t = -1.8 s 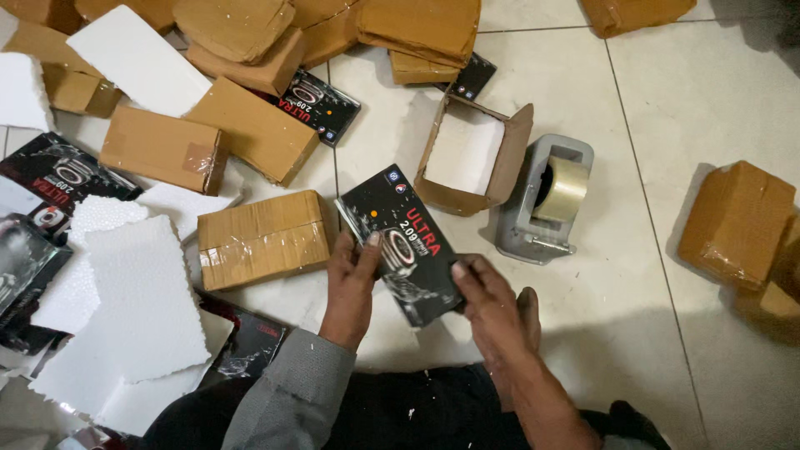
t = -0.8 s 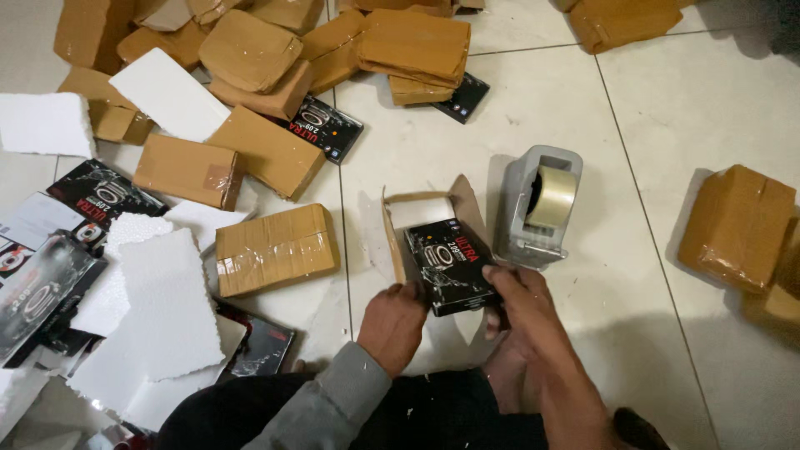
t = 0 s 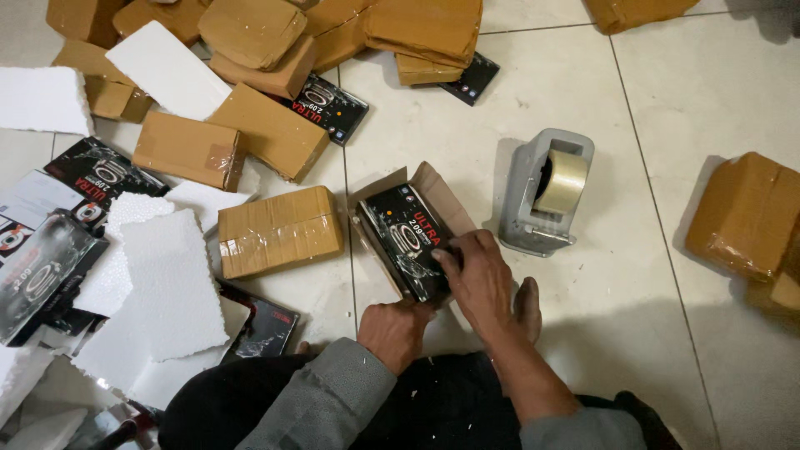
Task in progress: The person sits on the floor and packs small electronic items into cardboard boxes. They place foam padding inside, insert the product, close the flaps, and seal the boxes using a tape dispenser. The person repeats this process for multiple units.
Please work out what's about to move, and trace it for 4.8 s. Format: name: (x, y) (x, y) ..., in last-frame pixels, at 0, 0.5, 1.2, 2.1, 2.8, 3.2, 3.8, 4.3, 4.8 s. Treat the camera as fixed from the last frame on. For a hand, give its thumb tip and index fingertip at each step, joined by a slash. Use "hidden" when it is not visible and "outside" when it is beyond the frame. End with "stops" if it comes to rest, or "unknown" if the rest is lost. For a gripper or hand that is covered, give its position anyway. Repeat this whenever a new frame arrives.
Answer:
black ULTRA product box: (409, 243) (426, 242) (404, 237) (402, 256) (400, 248) (412, 248) (407, 253) (433, 248) hidden
brown cardboard box with foam lining: (410, 240) (427, 238) (416, 240) (406, 254) (399, 246) (408, 247) (407, 256) (424, 251) (408, 244)
left hand: (418, 322)/(428, 313) (435, 263)/(424, 243) (451, 310)/(479, 228) (457, 287)/(422, 226) (359, 248)/(347, 235) (399, 295)/(356, 216) (422, 285)/(365, 216) (417, 283)/(425, 196) (403, 270)/(400, 222)
right hand: (436, 251)/(452, 240) (474, 271)/(497, 260) (481, 265)/(481, 267) (469, 269)/(475, 271) (472, 250)/(460, 254) (494, 241)/(470, 247) (429, 271)/(464, 269) (460, 264)/(471, 241) (405, 310)/(441, 237)

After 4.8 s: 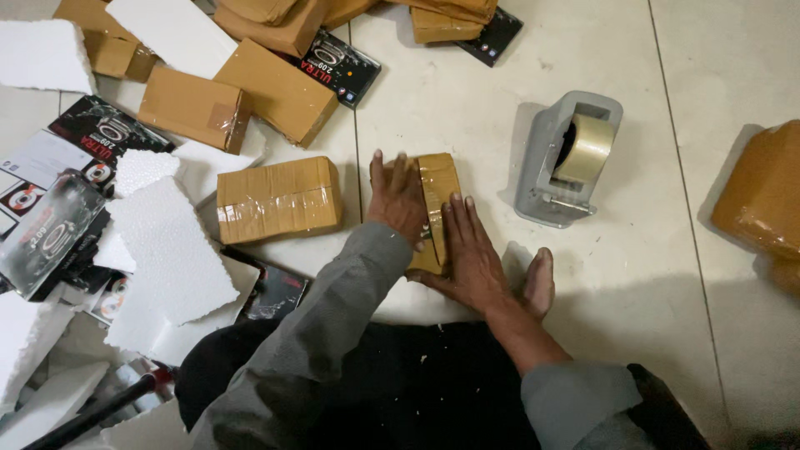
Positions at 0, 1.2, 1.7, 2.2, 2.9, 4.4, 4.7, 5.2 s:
gray tape dispenser with clear tape: (569, 160) (569, 160) (569, 160) (569, 160) (569, 160) (569, 160) (569, 160) (530, 134)
left hand: (412, 242)/(409, 192) (403, 224)/(384, 185) (426, 232)/(408, 189) (459, 253)/(429, 188) (451, 251)/(426, 189) (454, 261)/(429, 200) stops
right hand: (413, 282)/(451, 208) (435, 283)/(444, 209) (443, 243)/(453, 191) (403, 201)/(421, 164) (549, 188)/(519, 157) (544, 196)/(571, 136) (540, 165)/(515, 74) (574, 136)/(540, 103)

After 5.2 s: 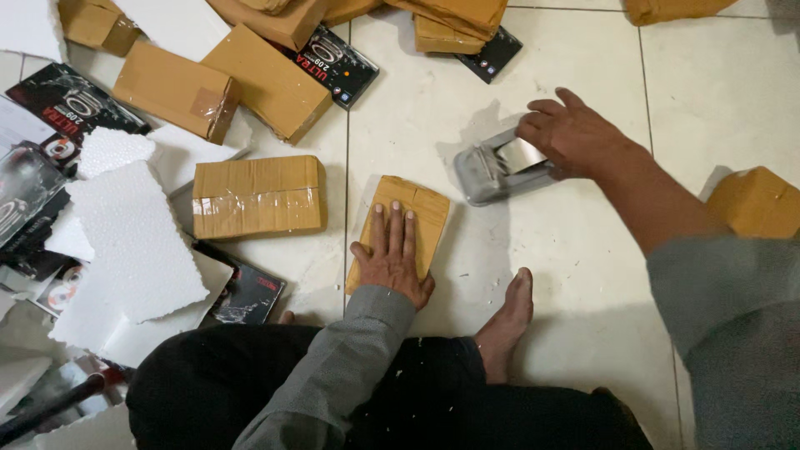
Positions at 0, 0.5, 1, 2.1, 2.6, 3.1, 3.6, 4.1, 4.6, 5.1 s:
brown cardboard box with foam lining: (399, 238) (402, 235) (398, 237) (409, 243) (407, 237) (410, 238) (413, 237) (418, 235) (422, 234) (415, 237)
gray tape dispenser with clear tape: (515, 160) (546, 161) stops
left hand: (430, 279)/(408, 213) (432, 275)/(411, 210) (438, 270)/(413, 212) (419, 274)/(420, 224) (445, 280)/(418, 220) (446, 275)/(420, 215) (446, 268)/(420, 210) (448, 273)/(425, 213) (446, 277)/(435, 214) (454, 269)/(422, 213)
right hand: (557, 168)/(527, 131) (570, 198)/(568, 180) (426, 226)/(412, 198) (432, 229)/(413, 201) (434, 221)/(414, 196) (432, 221)/(415, 196) (597, 176)/(589, 157) (556, 203)/(553, 199) (556, 202)/(554, 187) (554, 193)/(548, 196)

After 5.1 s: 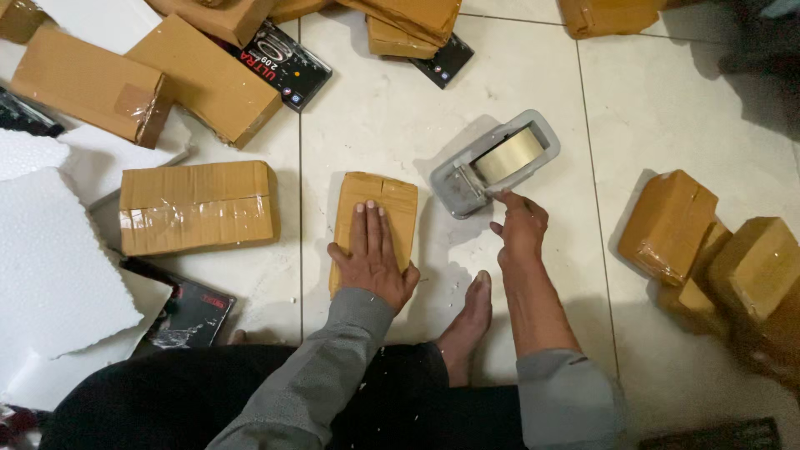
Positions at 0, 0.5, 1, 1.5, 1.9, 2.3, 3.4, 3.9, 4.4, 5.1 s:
brown cardboard box with foam lining: (374, 235) (372, 234) (374, 234) (375, 236) (376, 235) (374, 232) (376, 224) (378, 225) (386, 225) (393, 217)
gray tape dispenser with clear tape: (496, 162) (496, 162) (496, 162) (496, 162) (496, 162) (496, 162) (483, 201) (482, 201) (470, 169) (469, 163)
left hand: (413, 266)/(380, 211) (410, 264)/(376, 211) (411, 264)/(377, 210) (412, 264)/(378, 209) (411, 265)/(378, 208) (411, 265)/(379, 207) (416, 256)/(385, 202) (422, 256)/(386, 203) (440, 247)/(395, 203) (448, 219)/(404, 194)
right hand: (505, 193)/(500, 196) (526, 208)/(520, 203) (529, 211)/(521, 201) (529, 205)/(516, 201) (518, 201)/(507, 196) (495, 177)/(491, 183) (495, 207)/(491, 208) (509, 207)/(506, 209) (492, 172)/(493, 175) (488, 198)/(512, 181)

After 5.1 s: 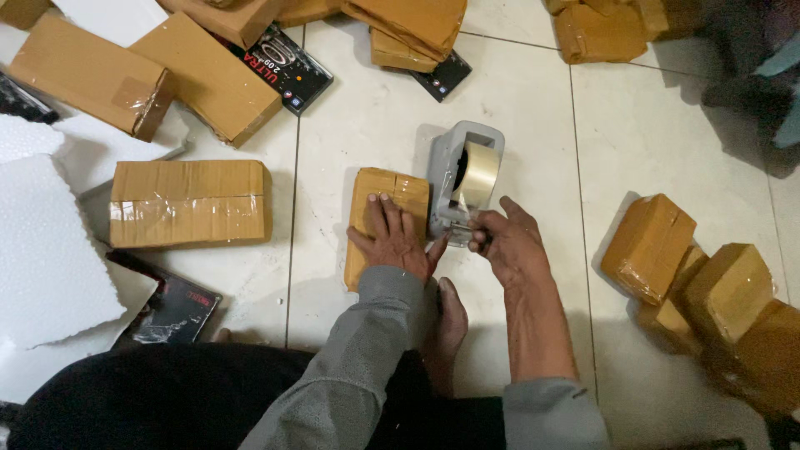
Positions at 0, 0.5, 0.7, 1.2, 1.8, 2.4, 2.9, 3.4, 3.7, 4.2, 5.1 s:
brown cardboard box with foam lining: (388, 231) (392, 229) (393, 228) (393, 221) (396, 227) (401, 232) (400, 234) (396, 239) (419, 266) (448, 327) (474, 282)
gray tape dispenser with clear tape: (465, 183) (469, 187) (491, 190) stops
left hand: (442, 236)/(400, 209) (448, 237)/(405, 208) (448, 238)/(406, 207) (445, 238)/(404, 205) (421, 232)/(354, 200) (423, 239)/(394, 202) (412, 228)/(353, 198) (413, 231)/(364, 222) (425, 251)/(413, 251) (457, 302)/(451, 304) (480, 258)/(466, 264)
right hand: (481, 218)/(506, 202) (475, 301)/(495, 278) (489, 318)/(509, 293) (466, 337)/(493, 304) (473, 343)/(500, 305) (463, 348)/(487, 304) (462, 344)/(489, 302) (463, 344)/(484, 302) (475, 343)/(492, 298) (508, 343)/(520, 301) (502, 362)/(542, 319)

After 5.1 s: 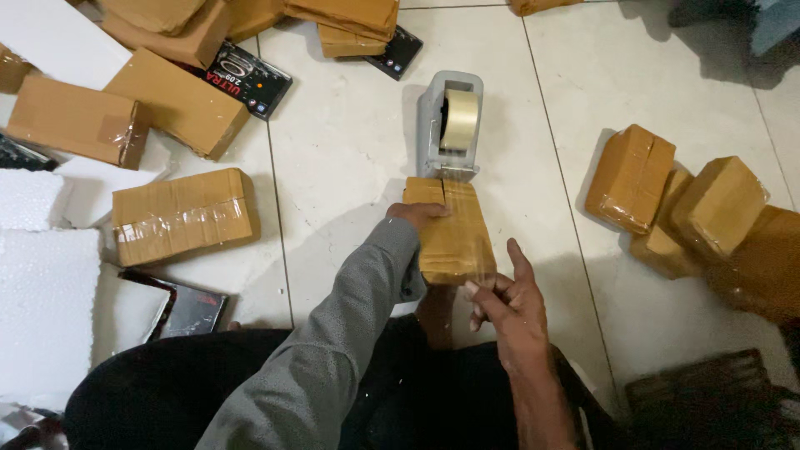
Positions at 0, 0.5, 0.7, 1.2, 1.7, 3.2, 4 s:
brown cardboard box with foam lining: (450, 230) (450, 231) (449, 232) (445, 237) (444, 240) (441, 270) (440, 271)
left hand: (449, 205)/(441, 216) (448, 206)/(443, 214) (450, 209)/(444, 218) (447, 212)/(444, 221) (448, 218)/(444, 224) (429, 207)/(410, 204) (441, 215)/(431, 202)
right hand: (472, 288)/(510, 247) (461, 295)/(510, 250) (455, 293)/(506, 259) (457, 300)/(499, 277) (449, 300)/(485, 245) (452, 253)/(463, 233) (471, 223)/(466, 220)

